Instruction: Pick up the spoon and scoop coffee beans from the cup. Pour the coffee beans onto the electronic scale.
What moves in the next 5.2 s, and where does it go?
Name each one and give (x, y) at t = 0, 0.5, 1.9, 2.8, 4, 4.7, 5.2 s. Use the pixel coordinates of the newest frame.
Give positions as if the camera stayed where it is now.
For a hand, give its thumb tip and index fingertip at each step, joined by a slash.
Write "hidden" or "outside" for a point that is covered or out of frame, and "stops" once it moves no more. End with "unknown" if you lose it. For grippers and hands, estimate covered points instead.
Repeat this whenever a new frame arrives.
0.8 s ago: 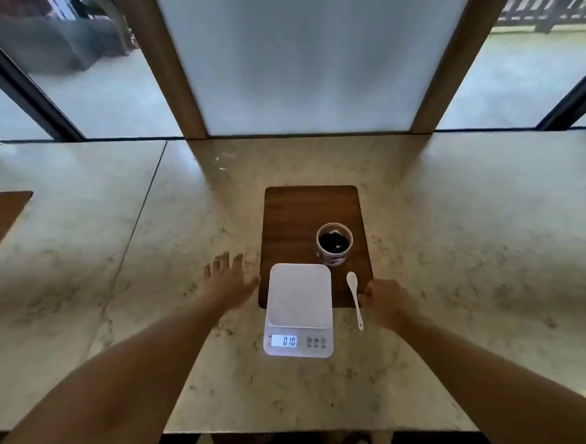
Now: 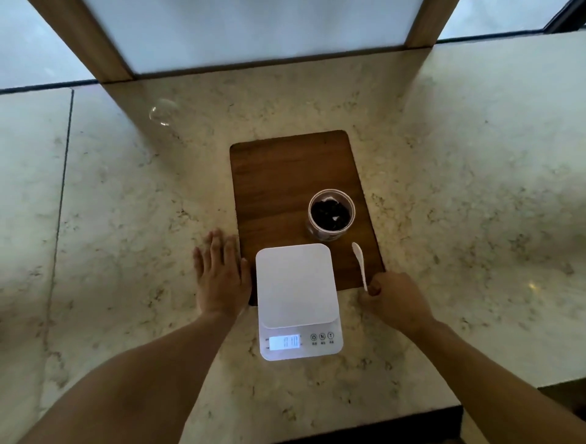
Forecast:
white plastic spoon: (362, 265) (370, 203) (342, 224) (338, 221) (320, 281) (317, 281) (343, 230)
spoonful of coffee beans: hidden hidden hidden (322, 213) (301, 273) (297, 287) (297, 287)
right hand: (362, 293)/(374, 301) (374, 232)/(367, 239) (357, 219)/(355, 240) (360, 219)/(356, 240) (344, 285)/(342, 305) (345, 289)/(339, 298) (370, 244)/(363, 245)

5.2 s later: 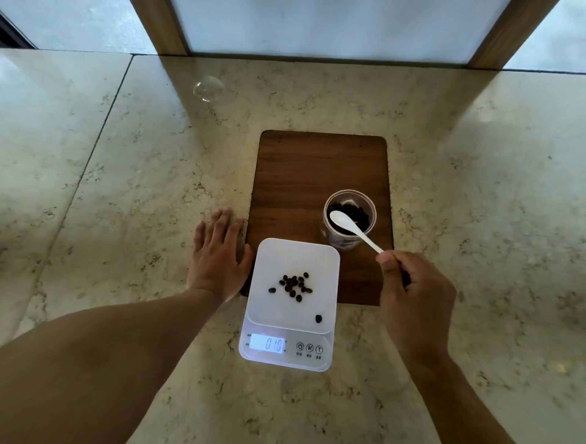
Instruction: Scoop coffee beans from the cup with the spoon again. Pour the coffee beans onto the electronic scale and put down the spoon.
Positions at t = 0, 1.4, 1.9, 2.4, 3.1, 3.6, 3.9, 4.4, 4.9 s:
white plastic spoon: (359, 233) (359, 226) (360, 225) (362, 232) (324, 285) (326, 275) (337, 269) (371, 285) (364, 286)
spoonful of coffee beans: hidden hidden (339, 213) (342, 219) (304, 275) (297, 279) stops
right hand: (387, 254)/(379, 255) (380, 225)/(374, 246) (385, 227)/(376, 248) (393, 241)/(385, 265) (352, 292)/(346, 309) (358, 288)/(350, 288) (368, 290)/(359, 281) (387, 312)/(384, 306) (366, 312)/(373, 315)

